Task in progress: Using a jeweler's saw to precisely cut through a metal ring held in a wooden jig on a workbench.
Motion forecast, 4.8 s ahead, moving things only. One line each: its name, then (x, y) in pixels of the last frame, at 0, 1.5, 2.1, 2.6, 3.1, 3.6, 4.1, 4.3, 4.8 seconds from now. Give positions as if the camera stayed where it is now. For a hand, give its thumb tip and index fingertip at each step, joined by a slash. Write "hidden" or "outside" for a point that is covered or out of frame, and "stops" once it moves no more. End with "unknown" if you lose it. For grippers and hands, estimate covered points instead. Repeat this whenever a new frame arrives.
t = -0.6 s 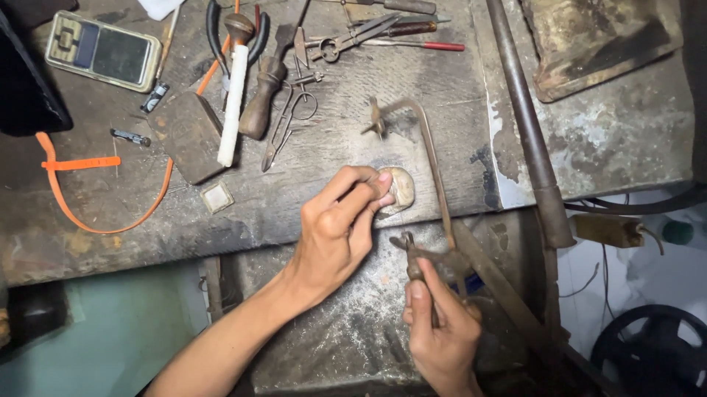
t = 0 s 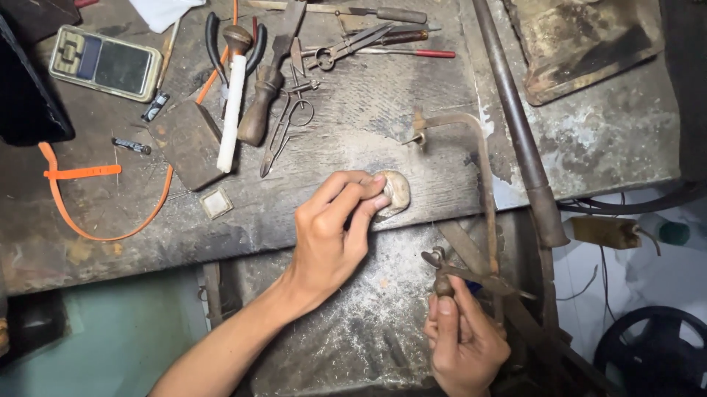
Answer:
jeweler's saw: (487, 204) (455, 203) (416, 226) (483, 212) (486, 204) (433, 180) (429, 178) (435, 192) (432, 183)
small silver ring: (386, 191) (334, 183) (334, 183) (334, 183) (383, 194) stops
white wax stick: (232, 114) (274, 139) (322, 209) (248, 149) (258, 147) stops
left hand: (380, 195)/(381, 189) (260, 167)/(263, 160) (313, 221)/(322, 234) (330, 191)/(320, 162) (385, 200)/(388, 185) (387, 199)/(386, 191) (381, 196)/(380, 201) (380, 196)/(376, 206) (380, 197)/(377, 207)
right hand: (444, 303)/(454, 280) (429, 306)/(442, 286) (416, 310)/(426, 297) (447, 303)/(456, 287) (444, 305)/(484, 269) (423, 279)/(427, 251) (418, 275)/(425, 249) (429, 298)/(433, 270) (420, 283)/(425, 254)

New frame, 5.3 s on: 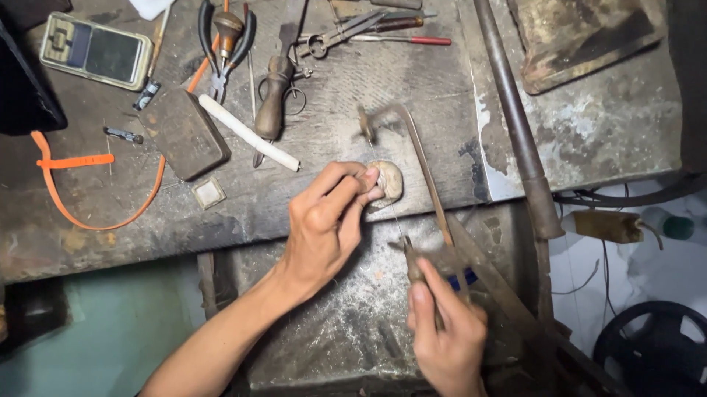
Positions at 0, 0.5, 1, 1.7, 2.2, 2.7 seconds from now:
jeweler's saw: (434, 194) (436, 214) (438, 188) (425, 178) (436, 198) (433, 202)
right hand: (416, 292)/(421, 263) (414, 310)/(421, 287) (419, 286)/(426, 257) (415, 279)/(421, 248) (428, 306)/(431, 275) (420, 303)/(425, 276)

